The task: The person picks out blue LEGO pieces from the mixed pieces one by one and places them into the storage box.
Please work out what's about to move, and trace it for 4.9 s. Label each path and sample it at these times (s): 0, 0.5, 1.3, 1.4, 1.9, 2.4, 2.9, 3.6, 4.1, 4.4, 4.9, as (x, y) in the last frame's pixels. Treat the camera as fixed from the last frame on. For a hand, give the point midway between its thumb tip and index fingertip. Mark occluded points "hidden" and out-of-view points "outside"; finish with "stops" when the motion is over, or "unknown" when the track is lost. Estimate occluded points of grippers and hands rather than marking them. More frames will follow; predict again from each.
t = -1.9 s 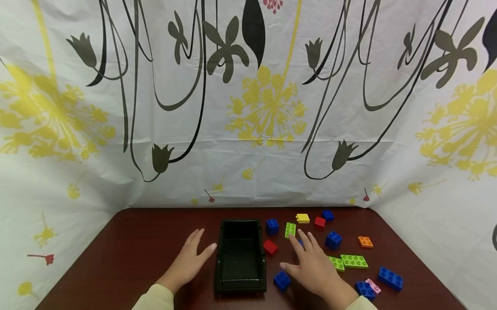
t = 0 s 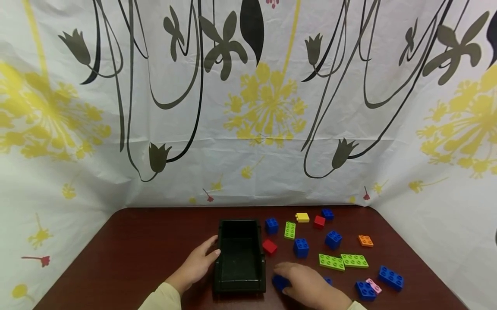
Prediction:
small blue LEGO brick: (280, 282) (280, 283) (281, 278) (281, 276) (277, 259) (264, 257) (249, 261) (234, 266) (232, 266) (230, 268) (226, 270)
right hand: (284, 284) (285, 286) (284, 280) (284, 278) (278, 263) (266, 259) (250, 262) (236, 267) (233, 268) (230, 269) (227, 272)

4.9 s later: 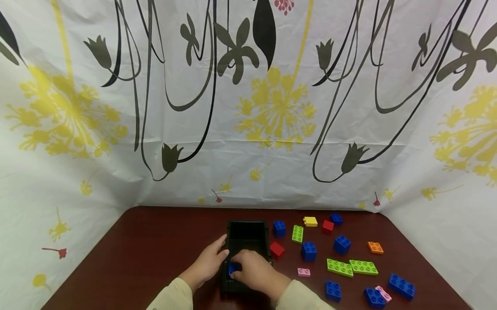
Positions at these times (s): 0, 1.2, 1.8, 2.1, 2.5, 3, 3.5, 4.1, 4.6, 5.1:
right hand: (235, 272) (235, 275) (235, 276) (235, 275) (234, 272) (235, 266) (250, 254) (272, 246) (289, 245) (298, 247)

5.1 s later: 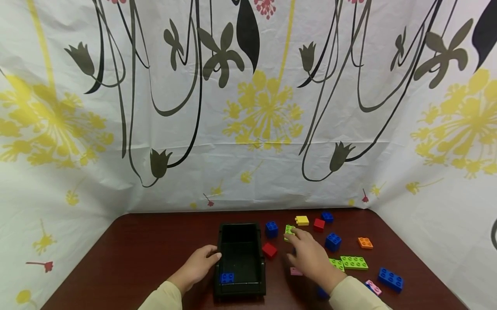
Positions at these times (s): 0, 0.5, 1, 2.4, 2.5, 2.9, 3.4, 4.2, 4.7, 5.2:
tall blue LEGO brick: (300, 250) (300, 250) (299, 249) (297, 250) (297, 250) (298, 250) (298, 248) (289, 241) (277, 238) (266, 240)
right hand: (290, 246) (296, 248) (300, 249) (301, 251) (301, 251) (302, 252) (302, 250) (291, 242) (280, 240) (270, 242)

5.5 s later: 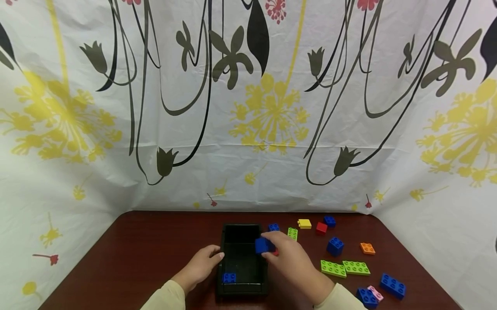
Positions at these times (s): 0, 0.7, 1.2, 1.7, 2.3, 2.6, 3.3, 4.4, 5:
tall blue LEGO brick: (262, 245) (247, 251) (239, 254) (236, 257) (232, 261) (231, 262) (229, 263) stops
right hand: (266, 247) (250, 251) (241, 255) (238, 258) (234, 262) (233, 263) (231, 264) (230, 265) (231, 260)

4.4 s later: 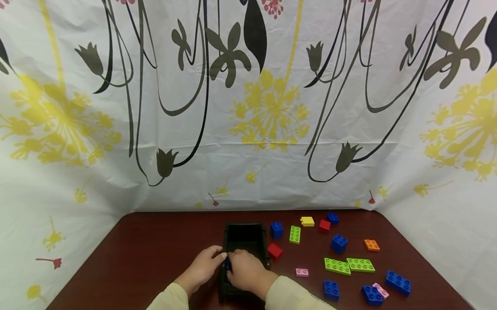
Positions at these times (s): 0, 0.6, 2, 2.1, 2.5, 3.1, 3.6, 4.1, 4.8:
right hand: (232, 266) (233, 261) (283, 251) (287, 253) (302, 265) (319, 283) (325, 290) (330, 293) (327, 287)

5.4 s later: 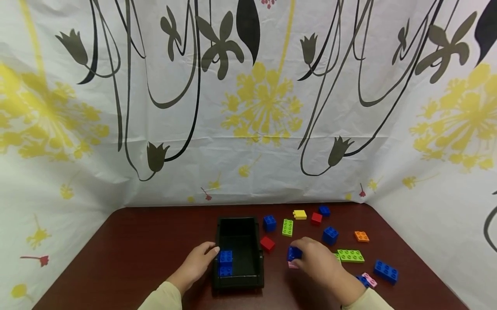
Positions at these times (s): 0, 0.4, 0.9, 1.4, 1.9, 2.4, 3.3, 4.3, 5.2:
rectangular blue LEGO brick: (295, 253) (274, 238) (254, 233) (238, 234) (231, 233) (228, 237) (225, 241) (224, 244) (224, 246)
right hand: (296, 257) (277, 241) (256, 235) (239, 235) (233, 235) (230, 239) (229, 242) (227, 244) (229, 247)

